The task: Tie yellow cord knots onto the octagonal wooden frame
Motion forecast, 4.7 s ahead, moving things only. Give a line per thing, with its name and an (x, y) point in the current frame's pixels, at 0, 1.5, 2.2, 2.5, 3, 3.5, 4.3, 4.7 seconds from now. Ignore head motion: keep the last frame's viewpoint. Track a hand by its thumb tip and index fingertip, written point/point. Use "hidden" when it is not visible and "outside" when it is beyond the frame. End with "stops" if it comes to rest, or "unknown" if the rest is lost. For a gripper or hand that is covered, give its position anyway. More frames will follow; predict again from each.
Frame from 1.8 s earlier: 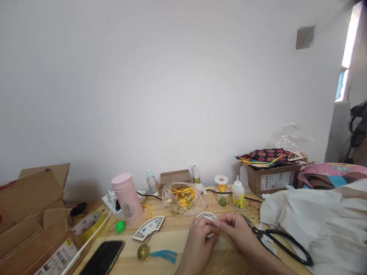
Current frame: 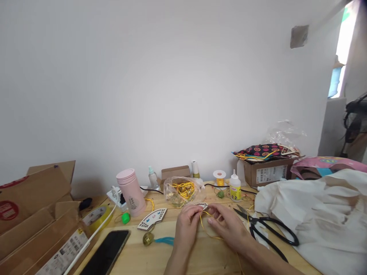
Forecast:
octagonal wooden frame: (201, 207) (209, 208) (206, 208) (208, 209) (204, 209) (206, 209) stops
left hand: (201, 211)/(205, 211) (207, 214)/(210, 219) (205, 215)/(207, 218) (207, 216)/(209, 224) (211, 216)/(213, 225) (217, 220)/(219, 219) (210, 214)/(206, 204) (212, 216)/(208, 207)
right hand: (211, 220)/(207, 210) (207, 225)/(212, 238) (212, 214)/(216, 229) (211, 223)/(213, 236) (214, 216)/(212, 220) (213, 216)/(211, 220) (214, 215)/(209, 217) (215, 217)/(212, 220)

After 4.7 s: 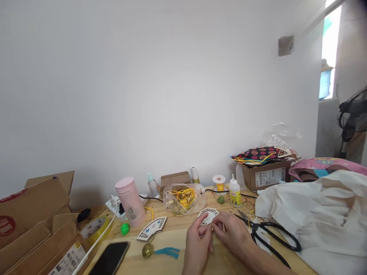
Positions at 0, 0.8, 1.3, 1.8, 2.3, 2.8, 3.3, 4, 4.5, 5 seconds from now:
octagonal wooden frame: (208, 216) (206, 216) (206, 217) (206, 220) (205, 219) (208, 219) (219, 200) (212, 211) (214, 213) (218, 197)
yellow cord: (212, 227) (210, 235) (209, 232) (225, 233) (214, 238) (220, 237) (224, 224) (222, 230) (216, 226) (224, 225)
left hand: (213, 223)/(209, 214) (212, 223)/(212, 222) (210, 222)/(209, 219) (209, 225)/(208, 222) (207, 222)/(206, 219) (216, 224)/(217, 220) (216, 226)/(212, 219) (218, 227)/(222, 231) (206, 221)/(208, 220) (222, 239)/(228, 247)
right hand: (216, 224)/(214, 227) (214, 232)/(214, 233) (211, 222)/(211, 230) unknown

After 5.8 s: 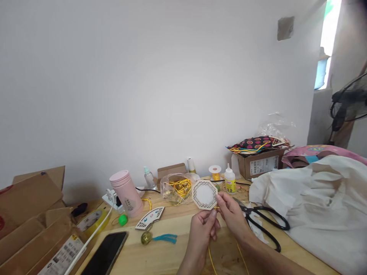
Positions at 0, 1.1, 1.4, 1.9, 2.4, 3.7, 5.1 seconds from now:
octagonal wooden frame: (205, 195) (206, 193) (205, 193) (205, 199) (202, 199) (198, 202) (202, 203)
yellow cord: (216, 214) (216, 209) (214, 210) (215, 220) (212, 222) (203, 226) (210, 214)
left hand: (217, 209)/(220, 220) (216, 210)/(219, 211) (211, 208)/(210, 218) (213, 213)/(217, 213) (210, 211)/(212, 213) (199, 205)/(199, 204) (205, 209)/(207, 210)
right hand: (216, 195)/(213, 200) (217, 193)/(216, 199) (215, 195)/(214, 199) (213, 198)/(215, 204) (211, 199)/(214, 208) (205, 244)/(214, 270) (206, 212)/(207, 221)

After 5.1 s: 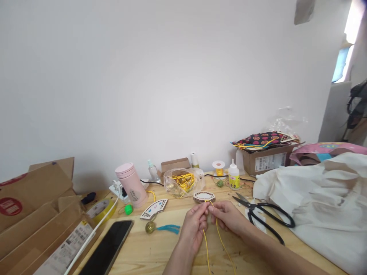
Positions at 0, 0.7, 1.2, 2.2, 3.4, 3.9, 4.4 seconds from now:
octagonal wooden frame: (204, 196) (208, 197) (207, 196) (210, 192) (211, 185) (213, 184) (217, 181)
yellow cord: (212, 208) (212, 204) (210, 202) (217, 204) (216, 203) (215, 203) (216, 200)
left hand: (207, 202)/(209, 204) (211, 203)/(212, 209) (208, 202)/(206, 206) (218, 205)/(221, 205) (212, 202)/(214, 202) stops
right hand: (209, 205)/(209, 214) (215, 196)/(215, 203) (213, 198)/(215, 206) (216, 194)/(221, 207) (217, 193)/(224, 210) (216, 195)/(218, 209) (221, 189)/(224, 202)

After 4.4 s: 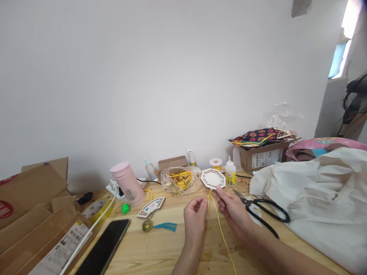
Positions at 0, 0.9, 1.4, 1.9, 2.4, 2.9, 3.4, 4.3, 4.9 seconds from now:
octagonal wooden frame: (213, 179) (216, 174) (217, 172) (222, 169) (220, 170) (206, 181) (207, 182) (207, 187) (207, 196)
left hand: (207, 198)/(208, 201) (211, 198)/(213, 203) (221, 208)/(225, 214) (212, 222)/(211, 231) (214, 246)/(218, 260) (212, 203)/(218, 206) (208, 200)/(212, 204) (212, 204)/(215, 199) (207, 199)/(211, 200)
right hand: (217, 187)/(220, 200) (220, 184)/(225, 194) (221, 182)/(228, 193) (226, 178)/(232, 188) (225, 179)/(233, 190) (213, 190)/(221, 205) (213, 189)/(222, 202) (213, 189)/(214, 202) (209, 192)/(213, 207)

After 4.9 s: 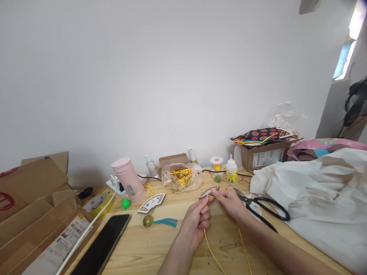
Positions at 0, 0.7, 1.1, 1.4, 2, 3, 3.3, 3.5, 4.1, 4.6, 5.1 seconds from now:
octagonal wooden frame: (209, 192) (203, 190) (190, 180) (194, 182) (202, 192) (206, 191) stops
yellow cord: (210, 198) (210, 201) (205, 186) (207, 183) (215, 196) (209, 198) (211, 200) stops
left hand: (208, 196)/(212, 197) (198, 193)/(200, 192) (186, 187)/(188, 185) (190, 188)/(192, 186) (203, 195)/(206, 197) (210, 199)/(210, 202) (212, 203)/(212, 202) (215, 198)/(215, 203) (212, 198)/(211, 207) (214, 200)/(215, 205) (211, 199)/(210, 203)
right hand: (211, 189)/(214, 204) (215, 206)/(213, 215) (217, 189)/(213, 190) (221, 184)/(217, 185) (219, 191)/(214, 192) unknown

